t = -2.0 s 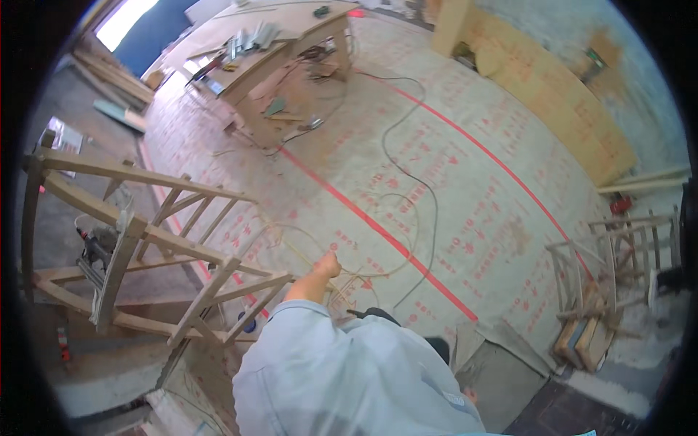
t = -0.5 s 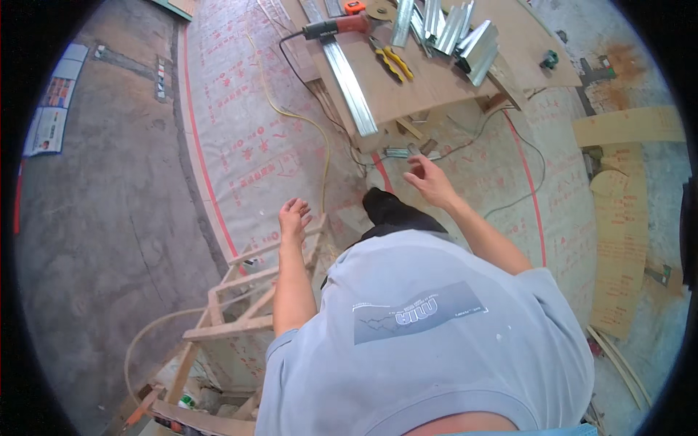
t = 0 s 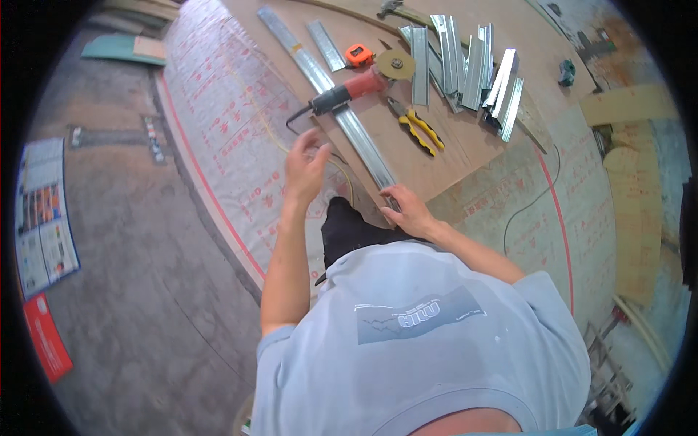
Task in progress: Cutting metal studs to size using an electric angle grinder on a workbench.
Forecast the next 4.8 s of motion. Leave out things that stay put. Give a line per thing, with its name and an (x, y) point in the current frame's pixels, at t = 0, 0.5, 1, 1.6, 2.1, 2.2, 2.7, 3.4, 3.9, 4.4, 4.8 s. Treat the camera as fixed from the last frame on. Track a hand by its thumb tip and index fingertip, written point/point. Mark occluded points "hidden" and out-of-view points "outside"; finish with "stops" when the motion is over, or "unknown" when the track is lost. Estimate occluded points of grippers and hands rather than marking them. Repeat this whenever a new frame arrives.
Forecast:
red and black angle grinder: (360, 85) (376, 89) (279, 79) (237, 60) (229, 61) (235, 64) (259, 81) (264, 90) (267, 88) (270, 88) (273, 89)
short metal stud piece: (325, 45) (325, 45) (325, 45) (325, 45) (324, 58) (335, 95) (376, 180) stops
left hand: (327, 146)/(315, 132) (370, 105)/(369, 96) (269, 79)/(304, 75) (234, 60)/(250, 56) (227, 63)/(242, 66) (233, 63)/(248, 67) (252, 81)/(274, 85) (259, 87)/(280, 95) (261, 85)/(280, 95) (265, 86)/(283, 96) (267, 86)/(285, 98)
right hand: (384, 212)/(384, 195) (350, 174)/(359, 163) (282, 151)/(280, 144) (258, 113)/(259, 105) (320, 71)/(322, 69) (336, 108)/(340, 106) (377, 183)/(385, 170) (367, 167)/(374, 163) stops

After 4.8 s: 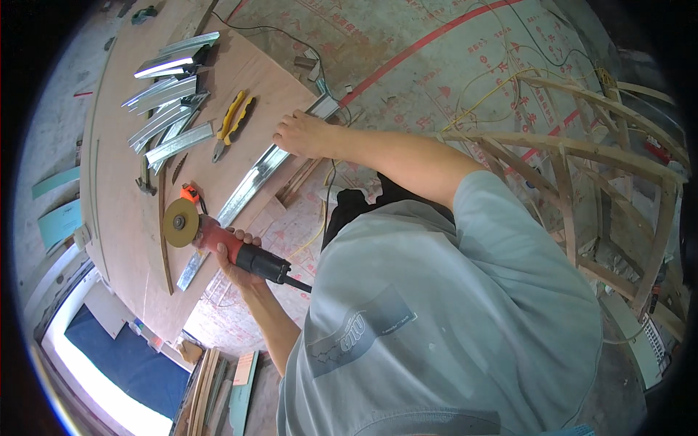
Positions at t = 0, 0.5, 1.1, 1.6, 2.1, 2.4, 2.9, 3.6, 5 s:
red and black angle grinder: (221, 242) (220, 238) (221, 222) (246, 210) (256, 205) (258, 204) (264, 211) (267, 244) (238, 256)
long metal stud with orange tape: (251, 183) (251, 183) (251, 183) (251, 183) (251, 183) (251, 183) (251, 183) (260, 169) (270, 161)
short metal stud piece: (298, 131) (299, 130) (294, 136) (295, 139) (298, 137) (298, 136) (299, 137) (327, 100) (262, 168)
left hand: (218, 247)/(230, 230) (216, 242)/(227, 225) (226, 219)/(229, 213) (259, 206)/(253, 203) (271, 202)/(265, 199) (273, 202)/(268, 198) (281, 210)/(273, 203) (282, 239)/(274, 235) (247, 252)/(241, 249)
right hand: (290, 144)/(287, 139) (289, 145)/(284, 139) (293, 154)/(278, 141) (304, 150)/(281, 135) (306, 145)/(282, 132) (307, 145)/(283, 131) (304, 145)/(280, 133) (333, 112)/(309, 95) (257, 175)/(248, 169)

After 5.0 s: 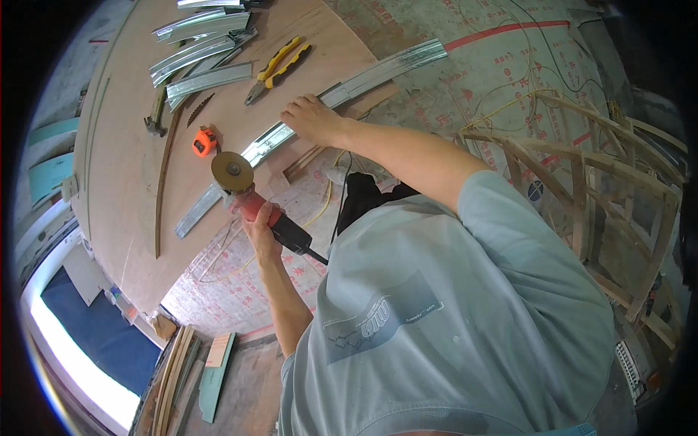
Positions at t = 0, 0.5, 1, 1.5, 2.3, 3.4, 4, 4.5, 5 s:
red and black angle grinder: (256, 207) (254, 200) (256, 187) (257, 182) (275, 218) (414, 79) (388, 71) (384, 75) (384, 76)
long metal stud with orange tape: (300, 120) (299, 121) (294, 130) (294, 129) (287, 132) (288, 124) (323, 95) (330, 96) (331, 97)
short metal stud piece: (300, 120) (299, 119) (303, 120) (304, 118) (299, 118) (239, 99) stops
left hand: (268, 203)/(260, 201) (265, 195)/(258, 193) (270, 183)/(263, 179) (274, 181)/(267, 177) (290, 218)/(282, 213) (322, 119)/(305, 96) (350, 76)/(337, 56) (364, 76)/(350, 66) (364, 74)/(352, 64)
right hand: (294, 125)/(285, 118) (293, 127)/(285, 120) (309, 126)/(289, 114) (311, 125)/(290, 113) (305, 124)/(284, 107) (405, 138)/(422, 106) (399, 116)/(414, 94) (396, 116)/(408, 98) (395, 118)/(408, 99)

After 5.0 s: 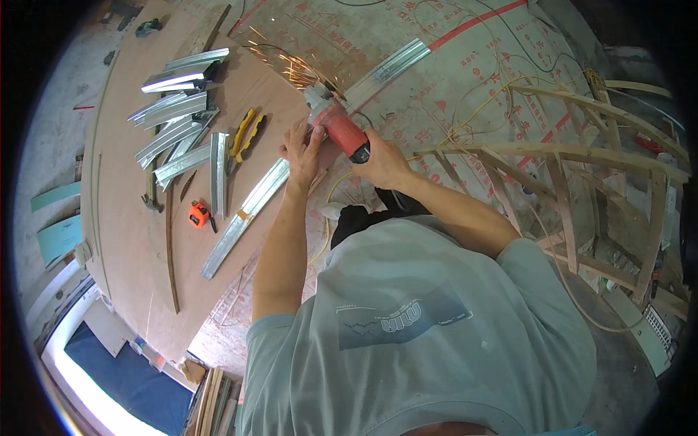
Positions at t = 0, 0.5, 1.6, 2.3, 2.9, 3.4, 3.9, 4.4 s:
red and black angle grinder: (339, 128) (339, 127) (348, 133) (351, 138) (372, 133) (376, 120) (342, 123) (343, 123)
long metal stud with orange tape: (303, 148) (302, 148) (299, 149) (302, 148) (271, 178) (314, 138) stops
left hand: (322, 129)/(312, 119) (321, 129)/(312, 118) (331, 134)/(315, 121) (320, 133)/(314, 121) (287, 177)/(263, 157) (306, 163)/(291, 145) (326, 154)/(308, 128) (318, 155)/(309, 131)
right hand: (357, 166)/(367, 143) (354, 167)/(366, 142) (355, 176)/(372, 147) (366, 179)/(378, 155) (383, 177)/(394, 156) (385, 164)/(395, 136) (360, 162)/(372, 139) (360, 161)/(372, 138)

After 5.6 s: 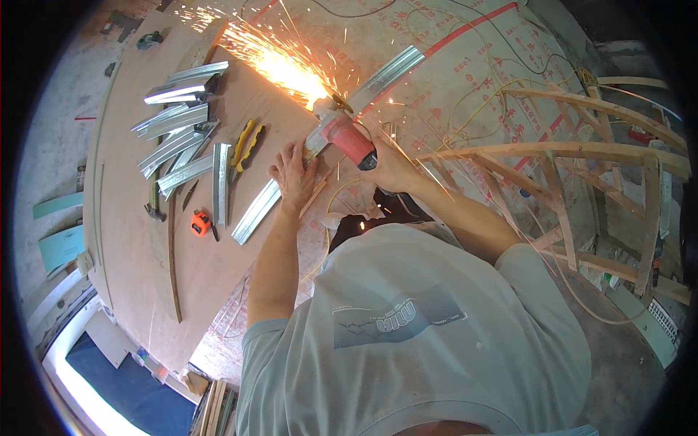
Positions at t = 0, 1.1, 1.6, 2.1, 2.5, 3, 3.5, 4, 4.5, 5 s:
red and black angle grinder: (347, 135) (352, 144) (365, 127) (234, 242) (224, 284) (210, 275) (191, 299) (198, 297) (206, 295) (213, 276)
long metal stud with orange tape: (316, 142) (317, 140) (287, 175) stops
short metal stud piece: (389, 133) (389, 133) (389, 133) (389, 133) (389, 133) (389, 133) (398, 138) (369, 129) (385, 115) (218, 151)
short metal stud piece: hidden hidden (381, 118) (381, 118) (381, 118) (381, 118) (381, 118) (381, 118) (387, 122) (234, 144)
left hand: (315, 162)/(303, 140) (313, 162)/(301, 140) (352, 175)/(335, 148) (244, 238)/(241, 230) (227, 285)/(224, 273) (219, 267)/(214, 266) (193, 282)/(190, 276) (196, 232)/(193, 231) (205, 285)/(205, 283) (219, 267)/(215, 267)
right hand: (360, 176)/(370, 152) (369, 184)/(380, 158) (371, 179)/(381, 149) (321, 248)/(316, 253) (287, 279)/(288, 279) (283, 277)/(272, 258) (385, 162)/(395, 159) (370, 140)/(372, 134) (385, 119)/(390, 114) (240, 145)/(227, 149)

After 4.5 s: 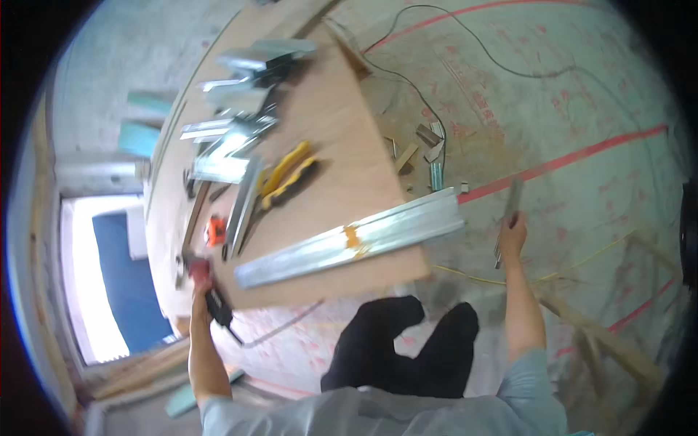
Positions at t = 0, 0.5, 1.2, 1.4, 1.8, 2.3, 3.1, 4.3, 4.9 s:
red and black angle grinder: (205, 286) (221, 275) (218, 286) (219, 316) (248, 380) (261, 355) (282, 373) (366, 334) (348, 321)
long metal stud with orange tape: (351, 238) (351, 238) (334, 237) (275, 82) (277, 34) (275, 27) stops
short metal stud piece: (509, 218) (273, 156) (257, 162) (257, 162) (257, 162) (257, 162) (257, 162) (334, 272) (333, 272)
short metal stud piece: (507, 226) (282, 161) (269, 168) stops
left hand: (209, 277)/(213, 273) (230, 272)/(228, 268) (226, 283)/(222, 277) (226, 310)/(224, 308) (240, 389)/(254, 366) (262, 343)/(269, 336) (277, 389)/(280, 358) (338, 338)/(352, 322) (320, 321)/(340, 308)
right hand: (507, 220)/(515, 217) (287, 168)/(270, 163) (371, 219)/(348, 196) (349, 68)/(337, 53) (306, 29)/(302, 22) (336, 354)/(351, 335) (344, 284)/(365, 325) (339, 246)/(347, 241) (341, 246)/(352, 239)

